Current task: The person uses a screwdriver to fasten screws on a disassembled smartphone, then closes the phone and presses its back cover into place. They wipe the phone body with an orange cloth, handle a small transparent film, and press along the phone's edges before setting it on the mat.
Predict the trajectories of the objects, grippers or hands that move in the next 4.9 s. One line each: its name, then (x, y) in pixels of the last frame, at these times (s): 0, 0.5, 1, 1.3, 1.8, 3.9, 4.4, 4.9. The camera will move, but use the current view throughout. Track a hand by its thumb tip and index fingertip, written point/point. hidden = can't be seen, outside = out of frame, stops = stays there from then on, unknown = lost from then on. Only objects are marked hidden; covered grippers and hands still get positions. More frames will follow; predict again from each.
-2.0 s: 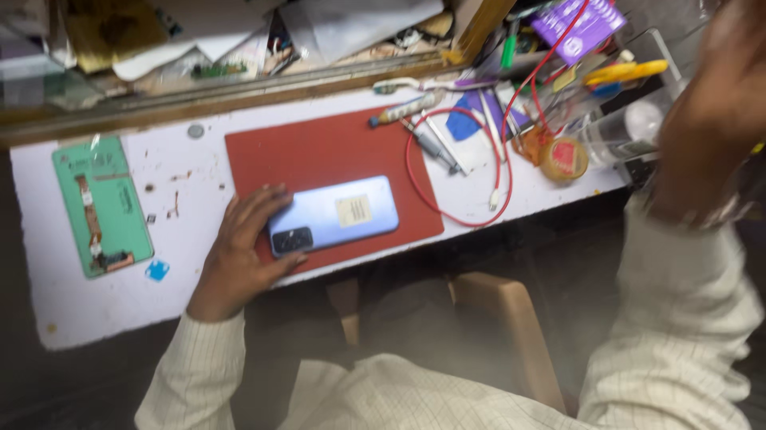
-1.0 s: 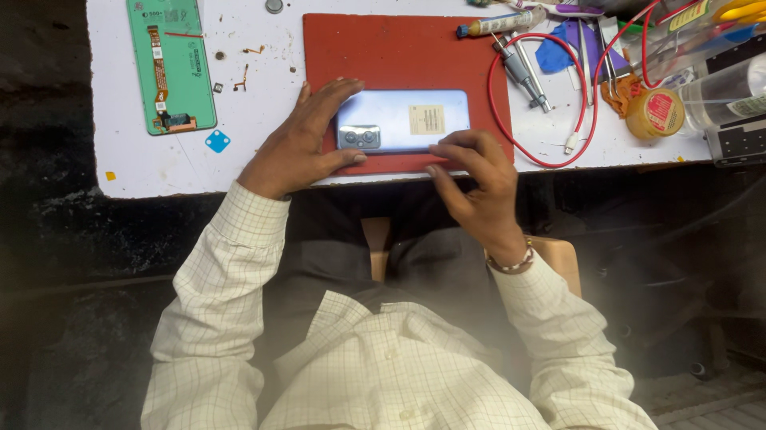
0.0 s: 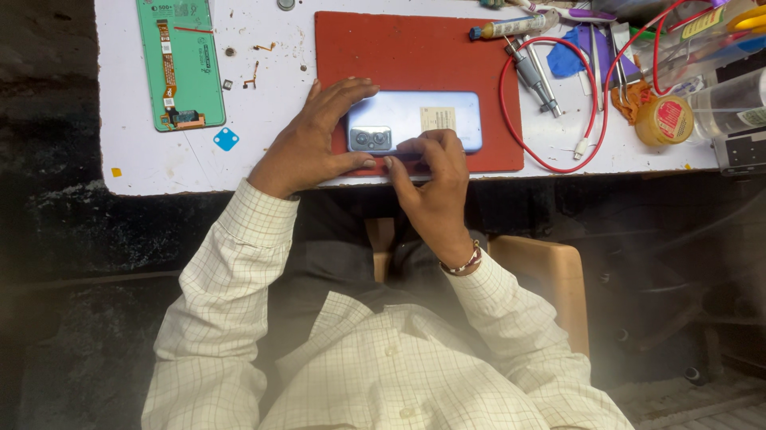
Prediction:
left hand: (379, 169)/(375, 88) (379, 168)/(376, 87) (380, 168)/(375, 85) (380, 168)/(375, 86) (379, 167)/(374, 85) (340, 167)/(342, 94) (345, 170)/(347, 96) (362, 166)/(362, 89)

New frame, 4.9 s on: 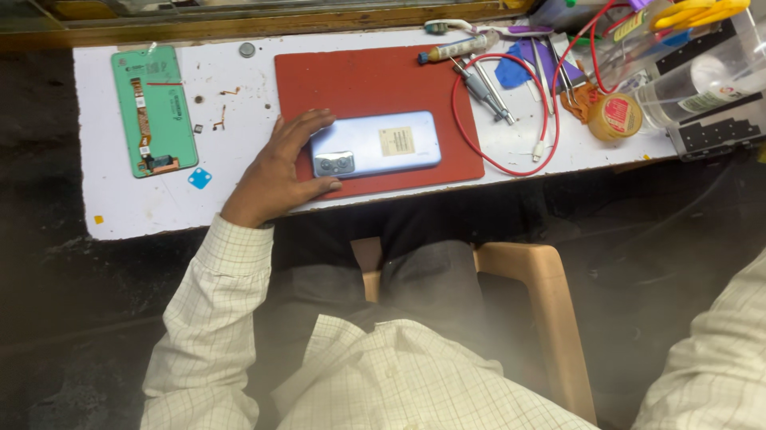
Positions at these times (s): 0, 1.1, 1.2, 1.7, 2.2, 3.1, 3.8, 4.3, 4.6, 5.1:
light blue smartphone: (375, 145) (375, 145) (375, 145) (376, 146) (378, 144) (385, 135) (364, 143) (405, 70) (424, 65) (417, 71)
left hand: (340, 190)/(331, 118) (343, 190)/(333, 119) (343, 190)/(333, 118) (341, 188)/(323, 117) (343, 184)/(316, 123) (330, 147)/(323, 130) (324, 148)/(327, 123) (331, 139)/(307, 92) (329, 143)/(306, 96) (328, 146)/(312, 103)

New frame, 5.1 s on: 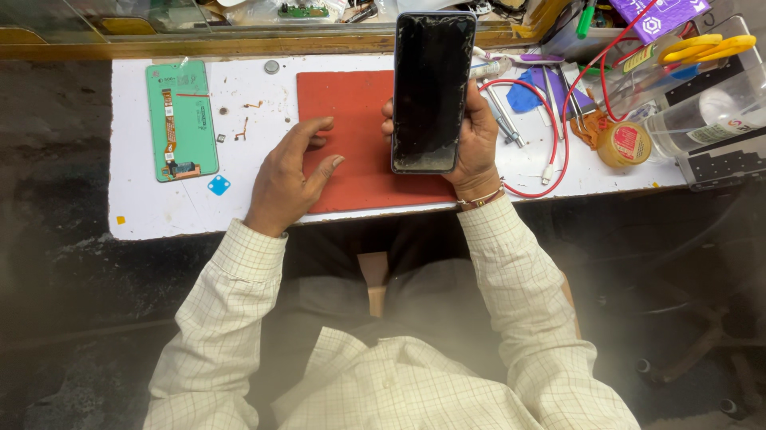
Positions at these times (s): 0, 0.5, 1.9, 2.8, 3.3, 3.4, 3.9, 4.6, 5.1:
light blue smartphone: (432, 93) (371, 121) (388, 155) stops
orange cloth: (588, 128) (588, 128) (604, 121) (563, 146) (394, 217) (391, 210) (403, 214) (402, 197) (399, 214)
left hand: (342, 160)/(328, 119) (344, 176)/(307, 104) (342, 201)/(327, 136) (340, 194)/(324, 134) (380, 200)/(378, 182) (374, 190)/(368, 183) (376, 203)/(384, 182) (390, 200)/(382, 196) (383, 196)/(387, 194)
right hand: (475, 79)/(410, 75) (382, 161)/(370, 104) (630, 104)/(628, 102) (579, 140)/(564, 121) (399, 175)/(400, 141) (408, 168)/(403, 140) (417, 212)/(415, 205) (420, 212)/(410, 209) (416, 197)/(417, 186)

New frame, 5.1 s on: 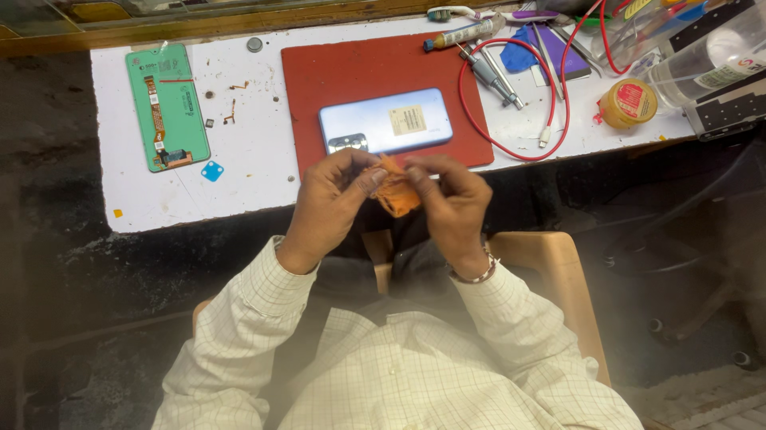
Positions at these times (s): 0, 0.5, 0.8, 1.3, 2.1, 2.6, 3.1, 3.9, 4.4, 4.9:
orange cloth: (396, 186) (387, 178) (394, 180) (383, 175) (418, 163) (397, 188) (401, 198) hidden hidden hidden
left hand: (381, 171)/(384, 169) (388, 181)/(383, 185) (380, 175)/(375, 183) (380, 174)/(368, 169) (354, 176)/(365, 142) (388, 184)/(396, 160) (383, 167)/(377, 180) (346, 174)/(325, 120) (339, 183)/(319, 120) (341, 179)/(320, 105)
right hand: (414, 170)/(415, 159) (397, 186)/(403, 176) (404, 189)/(409, 181) (396, 193)/(405, 173) (471, 150)/(457, 129) (438, 165)/(453, 133) (419, 182)/(408, 177) unknown

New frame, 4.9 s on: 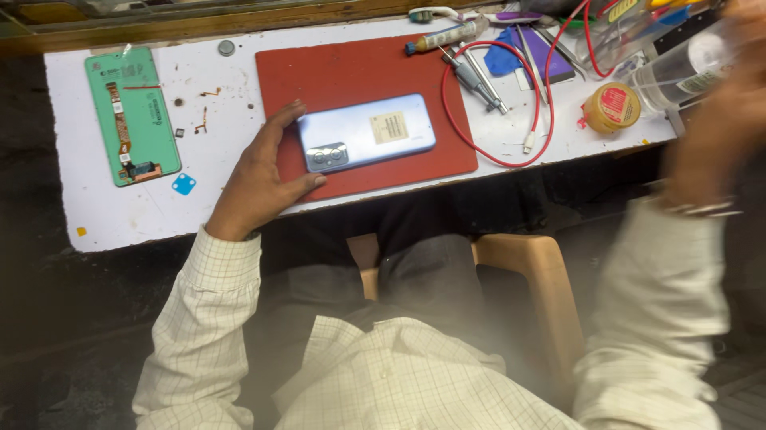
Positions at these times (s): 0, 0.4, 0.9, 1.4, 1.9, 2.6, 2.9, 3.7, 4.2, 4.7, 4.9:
orange cloth: hidden (416, 125) (388, 131) (394, 128) (369, 136) (374, 143) (371, 141) (444, 147) (337, 158) (369, 109) (433, 97)
left hand: (324, 184)/(300, 108) (329, 184)/(302, 109) (332, 185)/(302, 107) (332, 186)/(302, 107) (328, 183)/(300, 105) (333, 185)/(306, 104) (332, 182)/(306, 103) (318, 179)/(306, 108) (305, 174)/(301, 104) (336, 179)/(297, 96) (340, 181)/(302, 98)
right hand: (680, 55)/(676, 47) (386, 156)/(410, 118) (351, 192)/(371, 125) (356, 185)/(373, 125) (329, 195)/(353, 134) (338, 223)/(347, 146) (332, 221)/(339, 148) (416, 217)/(421, 150) (328, 237)/(318, 161) (321, 167)/(351, 96) (387, 126)/(421, 89)

